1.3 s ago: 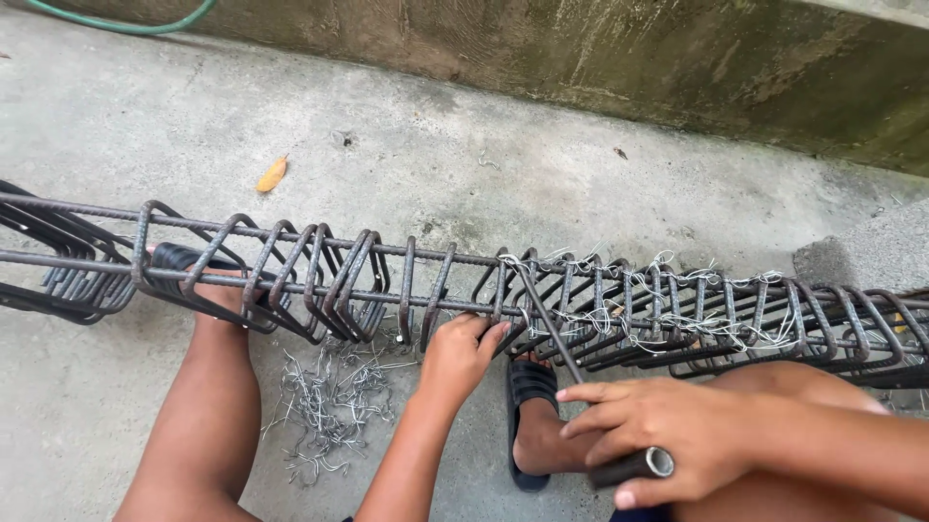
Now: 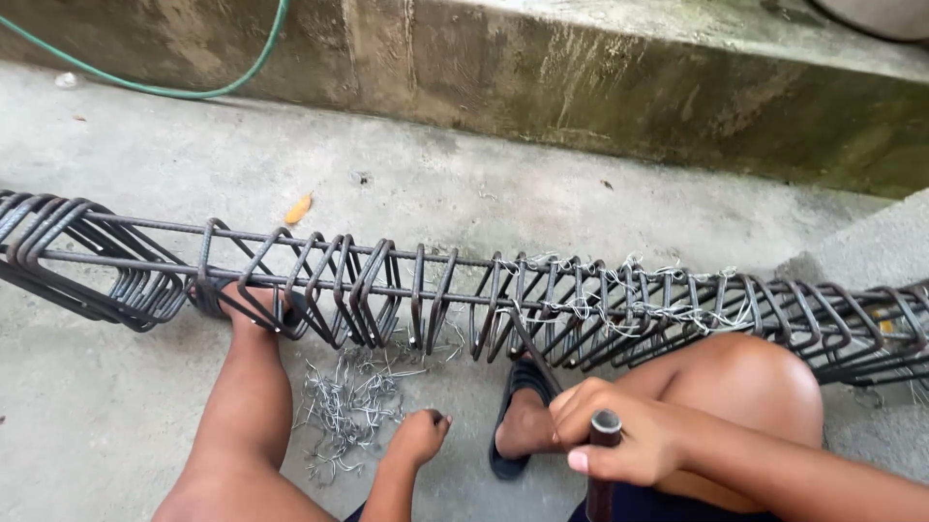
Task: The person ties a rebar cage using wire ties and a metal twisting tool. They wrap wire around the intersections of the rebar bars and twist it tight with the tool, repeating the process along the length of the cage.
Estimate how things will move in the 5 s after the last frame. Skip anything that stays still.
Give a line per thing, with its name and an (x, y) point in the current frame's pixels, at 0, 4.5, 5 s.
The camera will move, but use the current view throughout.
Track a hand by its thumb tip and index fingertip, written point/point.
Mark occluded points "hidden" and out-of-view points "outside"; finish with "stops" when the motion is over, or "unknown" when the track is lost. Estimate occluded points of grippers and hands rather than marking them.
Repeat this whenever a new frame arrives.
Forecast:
T-handled metal twisting hook: (569, 406) hidden (536, 338)
left hand: (445, 425)/(438, 433) (550, 384)/(541, 339) (554, 392)/(537, 339)

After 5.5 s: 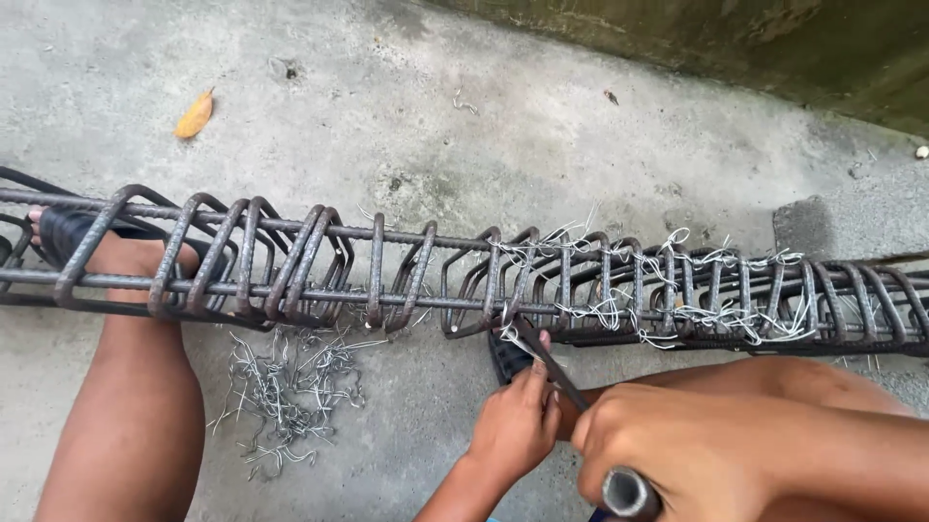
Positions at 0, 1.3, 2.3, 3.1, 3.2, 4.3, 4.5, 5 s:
T-handled metal twisting hook: (579, 403) (728, 386) (610, 318) (637, 319) (672, 290) (637, 131) (639, 208) (555, 319)
silver wire tie: (514, 334) (521, 334) (510, 326) (517, 322) (511, 315) stops
rectangular rebar stirrup: (492, 280) (492, 280) (492, 280) (492, 280) (482, 278) (472, 269) stops
left hand: (552, 395)/(539, 331) (541, 389)/(538, 340) (529, 377)/(529, 337) (509, 362)/(516, 332) (470, 338)/(468, 314) (479, 327)/(473, 216) stops
right hand: (635, 521)/(660, 492) (692, 402)/(770, 456) (644, 406)/(682, 380) (676, 402)/(717, 387) (695, 409)/(743, 401) (714, 228)/(732, 253) (668, 369)/(709, 372) (600, 468)/(602, 436)

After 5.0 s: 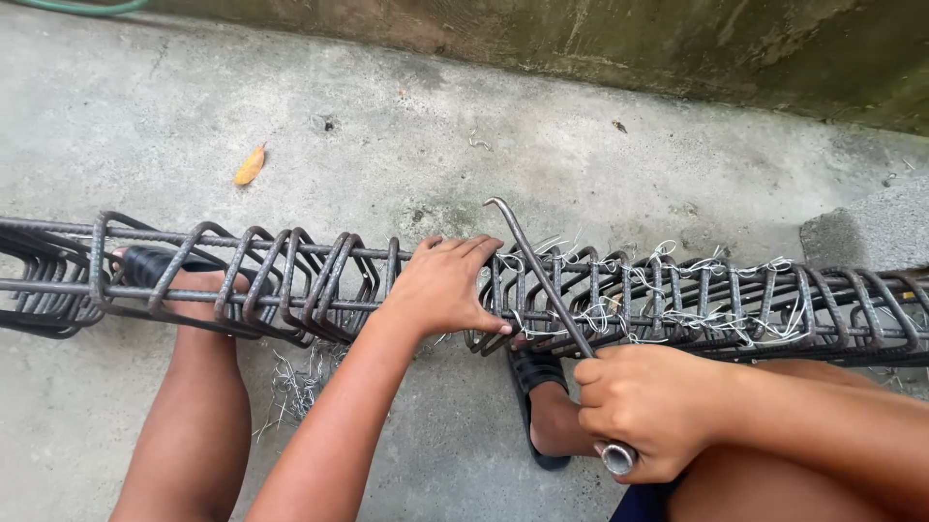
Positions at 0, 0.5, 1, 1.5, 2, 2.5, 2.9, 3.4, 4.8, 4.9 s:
T-handled metal twisting hook: (569, 326) (578, 305) (686, 175) (663, 164) (653, 171) (639, 188) (626, 194) (662, 213) (662, 184) (657, 184)
left hand: (505, 334)/(493, 237) (501, 334)/(492, 237) (508, 333)/(491, 234) (509, 333)/(494, 233) (517, 325)/(498, 237) (517, 326)/(503, 233) (518, 325)/(510, 238) (515, 325)/(508, 237) (519, 323)/(517, 240) (519, 323)/(517, 240)
right hand: (613, 461)/(614, 432) (623, 418)/(629, 395) (642, 315)/(650, 295) (598, 246)/(580, 224) (587, 237)/(582, 218) (569, 241)/(566, 224) (581, 218)/(576, 201) (601, 258)/(587, 233) (586, 235)/(578, 218) (584, 235)/(577, 217)

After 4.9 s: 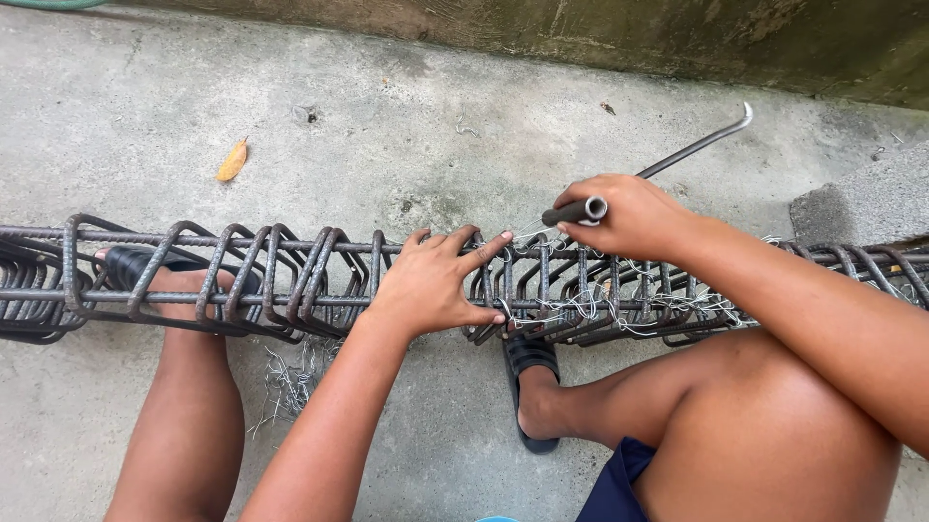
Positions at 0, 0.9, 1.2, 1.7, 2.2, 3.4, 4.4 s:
T-handled metal twisting hook: (646, 174) (636, 193) (632, 203) (643, 192) (628, 162) (614, 161) (580, 285)
left hand: (508, 321)/(505, 235) (511, 320)/(508, 234) (510, 319)/(509, 237) (510, 319)/(507, 236) (511, 317)/(504, 234) (509, 317)/(503, 233) (482, 321)/(475, 237)
right hand: (573, 229)/(565, 210) (589, 230)/(576, 212) (586, 231)/(575, 213) (566, 233)/(555, 214) (579, 187)/(578, 172) (556, 193)/(550, 165) (523, 331)/(513, 304)

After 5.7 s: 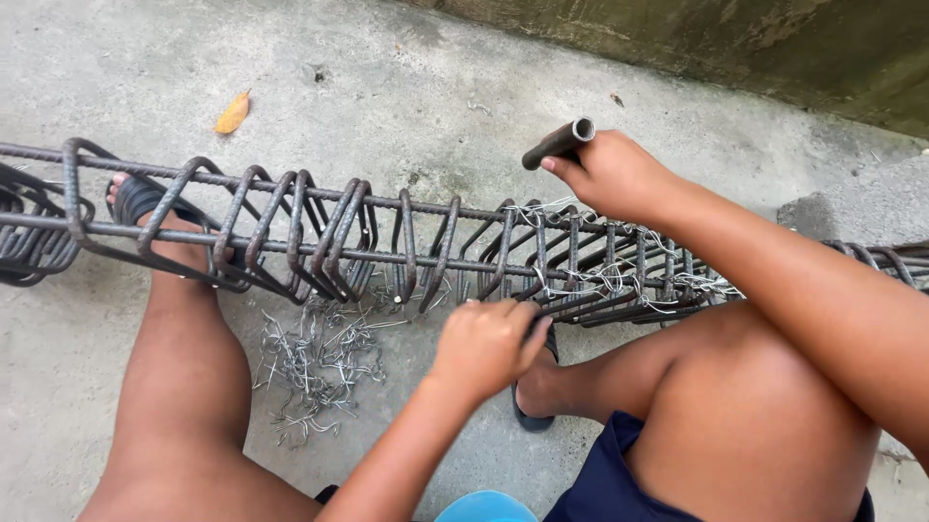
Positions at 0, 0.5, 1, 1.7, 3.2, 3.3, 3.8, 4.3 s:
T-handled metal twisting hook: (566, 142) (548, 171) (551, 164) (564, 173) (575, 160) (571, 170) (605, 157) (592, 151)
left hand: (540, 323)/(527, 313) (544, 307)/(533, 293) (546, 303)/(539, 297) (551, 305)/(543, 297) (545, 284)/(553, 291) (547, 285)/(554, 291) (492, 302)/(497, 305) (500, 290)/(506, 290)
right hand: (540, 167)/(567, 181) (541, 188)/(563, 196) (547, 183)/(569, 186) (561, 180)/(581, 188) (561, 185)/(582, 198) (564, 187)/(585, 201) (596, 172)/(614, 193) (581, 170)/(604, 195)

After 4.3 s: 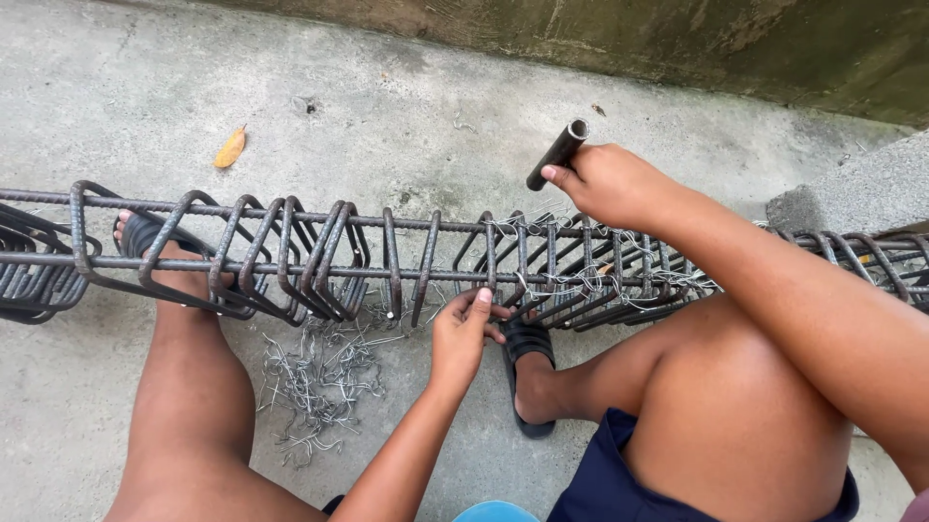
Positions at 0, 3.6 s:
T-handled metal twisting hook: (559, 155) (708, 228)
rectangular rebar stirrup: (491, 261) (477, 279)
left hand: (484, 295)/(491, 294) (313, 360)/(329, 374)
right hand: (548, 174)/(575, 197) (705, 256)/(691, 260)

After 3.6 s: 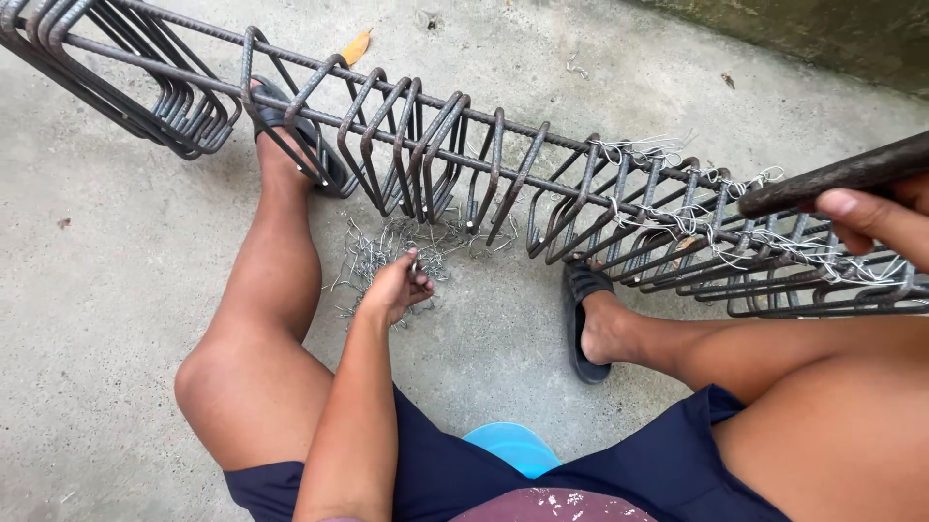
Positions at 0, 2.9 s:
T-handled metal twisting hook: (842, 174) (742, 189)
silver wire tie: (417, 267) (440, 246)
left hand: (409, 251)/(419, 267) (431, 271)/(421, 285)
right hand: (830, 202)/(812, 209) (728, 232)/(711, 226)

